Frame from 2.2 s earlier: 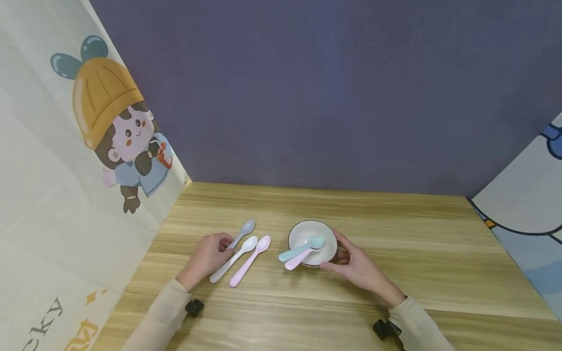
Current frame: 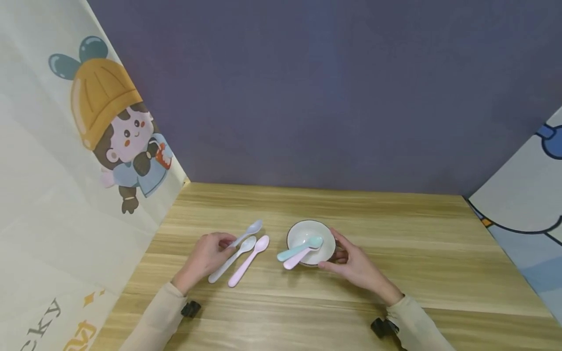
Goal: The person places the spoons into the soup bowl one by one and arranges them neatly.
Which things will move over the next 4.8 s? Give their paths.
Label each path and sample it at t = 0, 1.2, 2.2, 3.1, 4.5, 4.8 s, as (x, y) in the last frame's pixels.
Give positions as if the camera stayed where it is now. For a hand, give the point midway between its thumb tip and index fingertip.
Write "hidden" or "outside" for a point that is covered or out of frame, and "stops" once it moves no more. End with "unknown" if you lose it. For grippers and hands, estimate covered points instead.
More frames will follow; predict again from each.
lavender plastic spoon: (241, 238) (257, 240) (268, 241) (281, 238) (294, 241) (295, 243)
left hand: (236, 246) (248, 250) (262, 250) (275, 245) (290, 247) (291, 245)

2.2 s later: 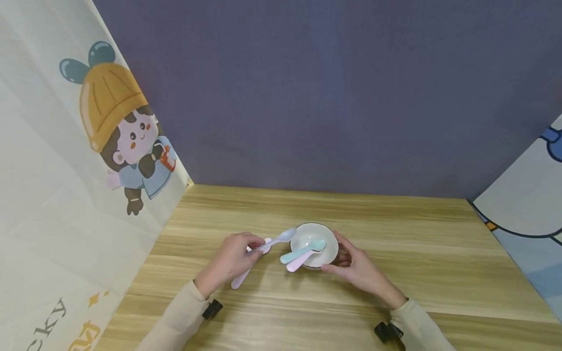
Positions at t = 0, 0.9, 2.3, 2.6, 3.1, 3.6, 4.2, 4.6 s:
lavender plastic spoon: (271, 243) (284, 240) (297, 243) (298, 245) (301, 246) stops
left hand: (265, 251) (278, 247) (293, 249) (294, 247) (296, 248) (298, 249) (289, 241) (281, 242)

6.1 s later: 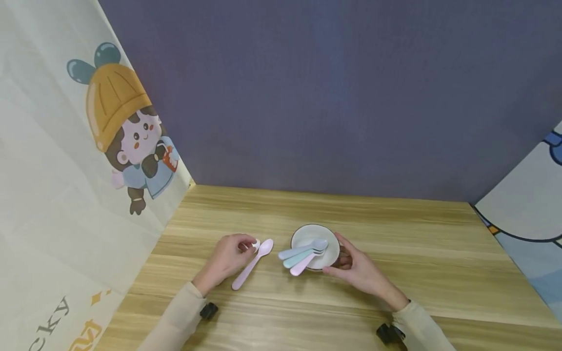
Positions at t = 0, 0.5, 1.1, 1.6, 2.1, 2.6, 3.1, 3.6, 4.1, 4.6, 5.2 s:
white plastic spoon: (253, 246) (253, 246) (253, 246) (239, 257) (240, 257) (241, 255) (243, 252) (245, 248) (249, 247) (256, 245) (261, 243)
left hand: (256, 248) (248, 255) (242, 262) (239, 266) (238, 266) (239, 264) (240, 261) (241, 258) (245, 257) (251, 254) (258, 252)

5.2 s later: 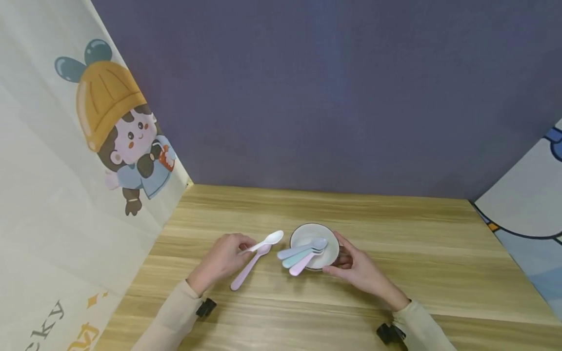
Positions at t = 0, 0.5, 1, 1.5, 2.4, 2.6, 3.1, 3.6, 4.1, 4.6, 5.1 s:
white plastic spoon: (258, 246) (266, 243) (271, 242) (278, 241) (292, 239) (294, 239) (301, 240) (303, 244) stops
left hand: (256, 252) (265, 250) (269, 249) (275, 247) (290, 245) (292, 245) (298, 244) (301, 245) (297, 241) (292, 242) (277, 243)

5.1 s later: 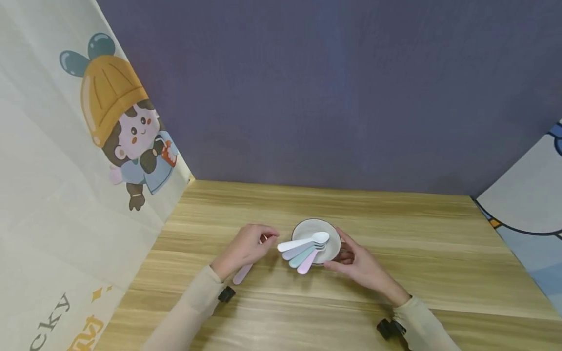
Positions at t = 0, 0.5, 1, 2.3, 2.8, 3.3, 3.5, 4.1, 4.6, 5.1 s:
pink plastic spoon: (245, 270) (245, 270) (245, 270) (255, 259) (254, 257) (255, 254) (255, 254) (256, 249) (260, 247) (265, 247)
left hand: (280, 239) (270, 242) (264, 247) (257, 262) (256, 261) (254, 259) (254, 259) (254, 255) (256, 253) (260, 251)

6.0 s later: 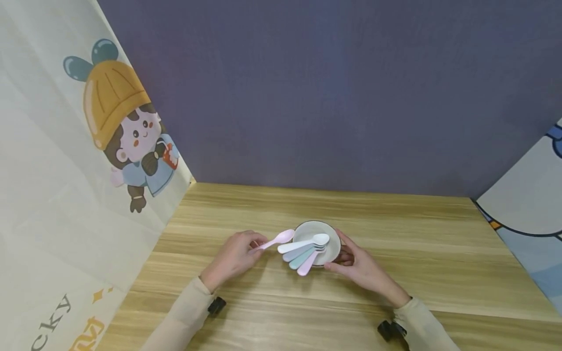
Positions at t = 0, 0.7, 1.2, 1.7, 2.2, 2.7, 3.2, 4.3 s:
pink plastic spoon: (270, 244) (273, 241) (274, 239) (278, 236) (283, 232) (286, 232) (289, 231) (295, 232)
left hand: (267, 249) (270, 248) (271, 245) (276, 241) (280, 238) (284, 238) (286, 237) (293, 237)

